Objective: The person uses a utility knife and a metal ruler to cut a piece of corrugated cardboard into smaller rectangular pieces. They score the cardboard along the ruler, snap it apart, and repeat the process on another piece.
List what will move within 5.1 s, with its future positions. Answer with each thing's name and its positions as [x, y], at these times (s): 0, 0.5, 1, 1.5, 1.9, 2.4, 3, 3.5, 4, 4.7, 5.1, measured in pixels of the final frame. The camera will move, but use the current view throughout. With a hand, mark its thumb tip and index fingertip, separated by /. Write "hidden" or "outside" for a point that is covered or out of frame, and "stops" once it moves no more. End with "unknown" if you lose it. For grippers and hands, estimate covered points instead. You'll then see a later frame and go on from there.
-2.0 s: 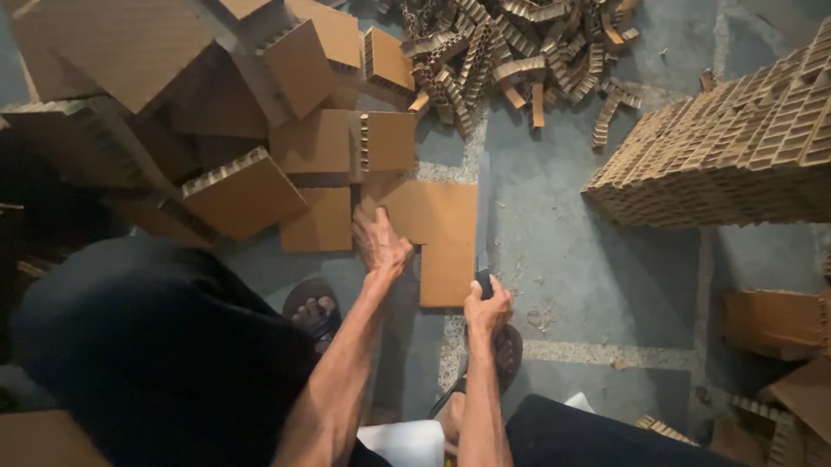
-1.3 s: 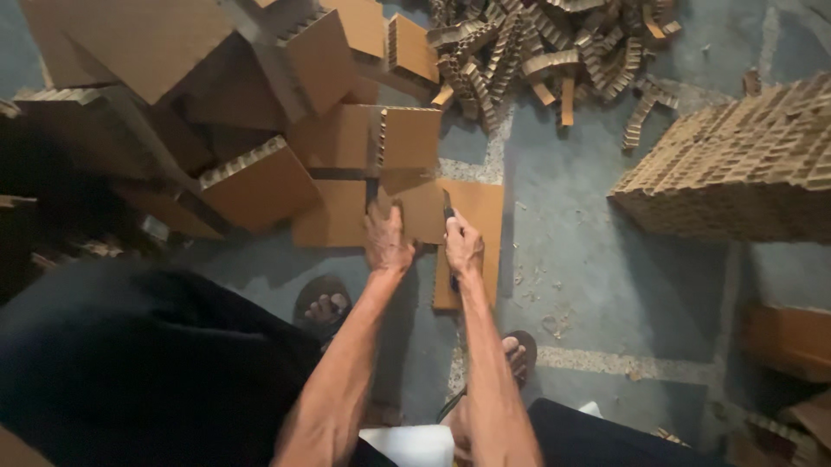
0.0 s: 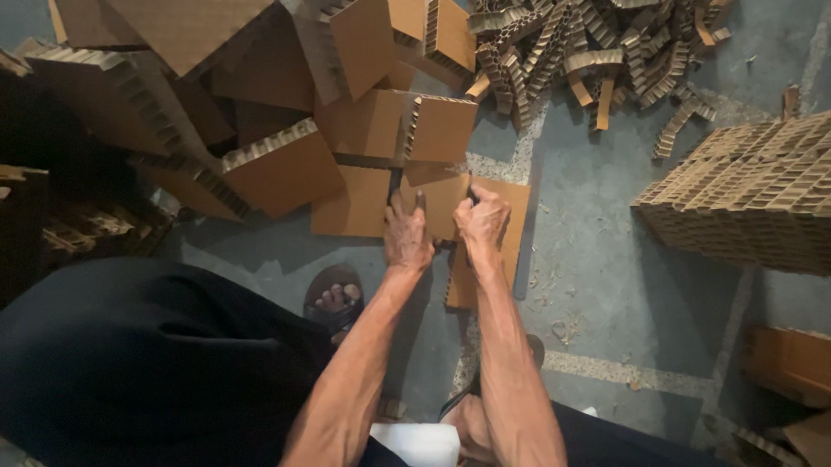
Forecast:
L-shaped cardboard piece: [478, 223] [480, 224] [476, 233] [475, 242] [479, 246] [481, 260] [483, 265] [486, 265] [482, 260] stops
black utility knife: [471, 196] [472, 202] [470, 237] [462, 271] [461, 283] [480, 293] [491, 280] [491, 273] [489, 258] [483, 243] [481, 233]
left hand: [434, 239]/[418, 189] [437, 241]/[419, 194] [435, 246]/[424, 197] [434, 251]/[425, 200] [430, 255]/[426, 204] [437, 270]/[425, 222] [432, 229]/[404, 231] [427, 225]/[422, 242] [445, 285]/[447, 221] [438, 260]/[450, 215] [433, 274]/[444, 221]
right hand: [466, 198]/[469, 193] [468, 207]/[469, 196] [466, 245]/[473, 230] [458, 273]/[468, 254] [456, 288]/[468, 269] [476, 301]/[484, 288] [487, 293]/[491, 284] [486, 289]/[489, 280] [485, 267]/[501, 248] [481, 248]/[492, 226] [489, 218]/[482, 241]

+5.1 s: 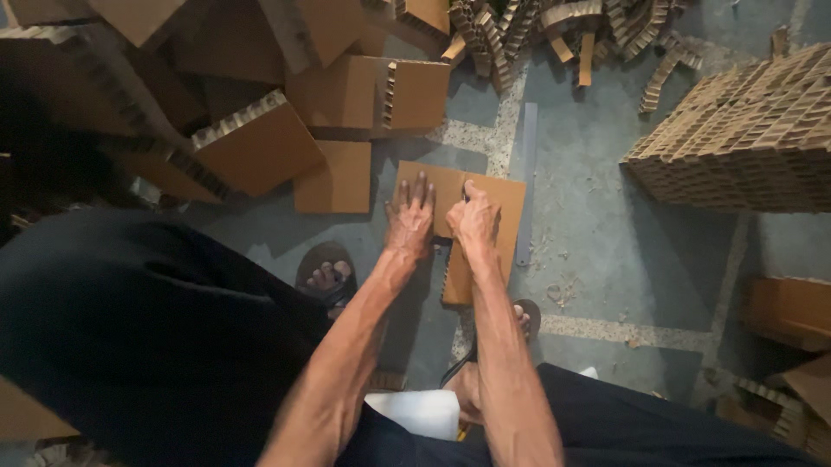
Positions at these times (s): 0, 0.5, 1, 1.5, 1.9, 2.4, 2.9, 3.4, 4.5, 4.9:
L-shaped cardboard piece: [467, 221] [465, 227] [467, 239] [458, 223] [453, 224] [454, 233] [452, 232] [449, 229] [466, 202] [472, 200]
black utility knife: [465, 196] [458, 242] [448, 270] [452, 254] [443, 262] [444, 279] [437, 273] [465, 266] [547, 240] [485, 269]
metal ruler: [527, 185] [527, 185] [527, 185] [527, 185] [527, 185] [527, 185] [527, 185] [527, 185] [544, 171] [464, 206]
left hand: [422, 243]/[428, 188] [421, 223]/[427, 194] [424, 226]/[428, 196] [418, 218]/[438, 178] [413, 199]/[431, 177] [413, 205]/[433, 181] [408, 244]/[429, 186] [410, 216]/[427, 182] [422, 222]/[445, 157] [439, 233]/[455, 151]
right hand: [472, 179]/[467, 204] [455, 250]/[463, 232] [445, 277]/[456, 258] [447, 259]/[454, 236] [439, 266]/[446, 244] [438, 283]/[445, 259] [435, 282]/[443, 258] [466, 284]/[463, 273] [525, 239]/[527, 242] [463, 266]/[471, 264]

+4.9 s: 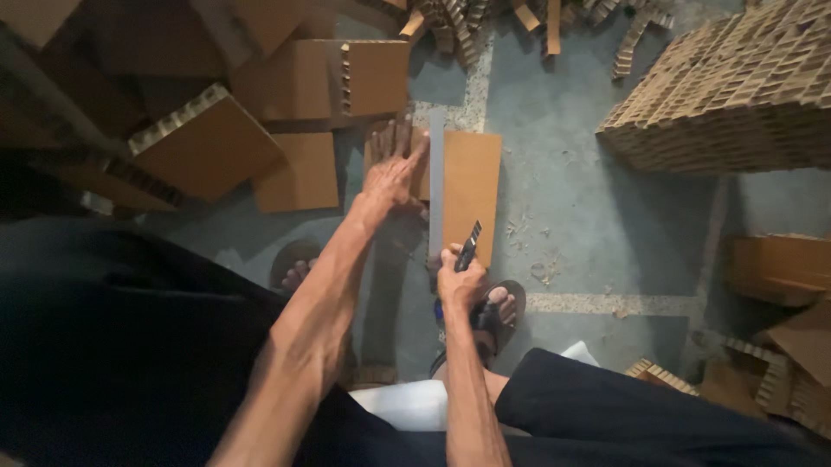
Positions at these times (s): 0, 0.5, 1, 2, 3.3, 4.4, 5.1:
black utility knife: [467, 252] [457, 270] [454, 273] stops
left hand: [418, 219]/[426, 132] [432, 223]/[439, 143] [434, 224]/[439, 145] [434, 224]/[441, 145] [432, 224]/[439, 146] [430, 224]/[438, 144] [425, 231]/[437, 149]
right hand: [445, 250]/[453, 248] [440, 270]/[447, 262] [443, 270]/[446, 255] [440, 267]/[444, 252] stops

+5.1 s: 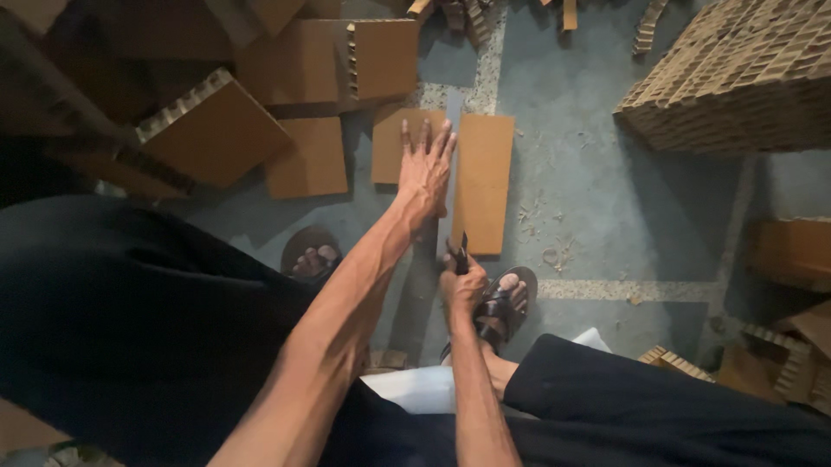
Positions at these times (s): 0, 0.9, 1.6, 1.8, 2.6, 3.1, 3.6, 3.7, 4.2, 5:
black utility knife: [462, 259] [467, 186] [467, 141] [463, 139] [462, 197] [460, 261] [458, 274] [459, 280] [458, 260] [492, 216]
metal ruler: [449, 179] [452, 164] [450, 149] [447, 145] [452, 157] [458, 162] [458, 165] [459, 168] [460, 170] [509, 149]
left hand: [438, 220]/[450, 135] [446, 203]/[448, 138] [439, 207]/[453, 129] [439, 207]/[451, 127] [439, 206]/[448, 131] [443, 214]/[452, 131] [445, 215]/[450, 131] [444, 215]/[450, 130] [442, 219]/[449, 134] [427, 192]/[440, 130]
right hand: [448, 257]/[452, 244] [462, 194]/[477, 169] [461, 142]/[471, 119] [460, 137]/[468, 115] [458, 200]/[462, 175] [457, 261]/[461, 238] [456, 279]/[462, 253] [457, 284]/[462, 259] [443, 256]/[459, 259] [487, 204]/[506, 189]

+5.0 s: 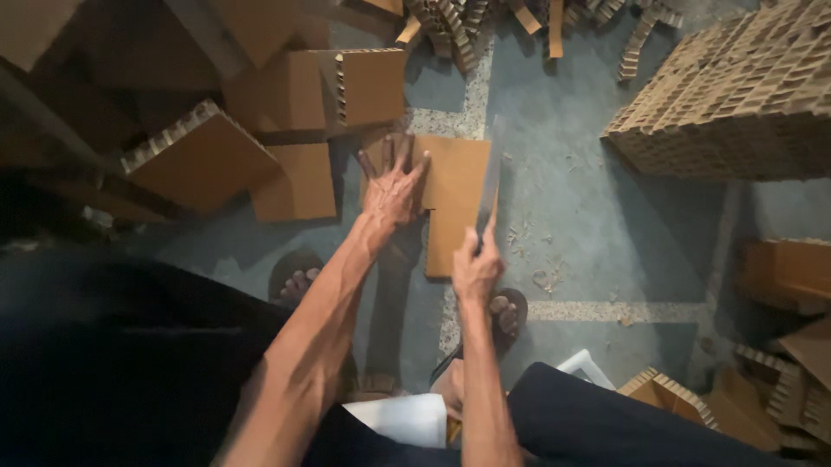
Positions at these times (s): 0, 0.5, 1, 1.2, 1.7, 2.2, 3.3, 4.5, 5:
black utility knife: [478, 243] [454, 172] [452, 168] [453, 167] [452, 157] [452, 187] [448, 282] [445, 294] [446, 301]
right hand: [473, 231]/[492, 215] [450, 176]/[459, 153] [451, 176]/[462, 149] [450, 176]/[461, 151] [453, 155]/[453, 173] [448, 187]/[451, 175] [443, 286]/[452, 261] [440, 298]/[447, 272] [444, 302]/[448, 276]

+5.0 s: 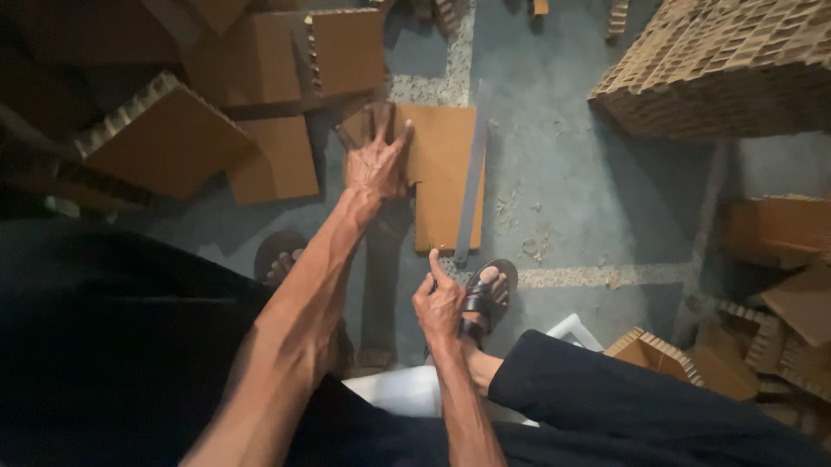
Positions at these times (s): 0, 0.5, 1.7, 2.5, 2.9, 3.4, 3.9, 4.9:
L-shaped cardboard piece: [430, 160] [434, 152] [431, 144] stops
black utility knife: [432, 276] [439, 267] [437, 257] [437, 146] [434, 120] [436, 116] [434, 172] [439, 212]
left hand: [404, 188]/[412, 122] [407, 178]/[409, 112] [407, 172]/[403, 104] [402, 175]/[402, 107] [406, 175]/[403, 105] [406, 178]/[403, 108] [406, 181]/[403, 106] [408, 171]/[394, 101]
right hand: [430, 277]/[433, 251] [434, 267]/[440, 240] [435, 269]/[438, 243] [432, 150]/[443, 123] [431, 126]/[440, 102] [432, 123]/[439, 101] [434, 179]/[434, 162] [437, 217]/[439, 192]

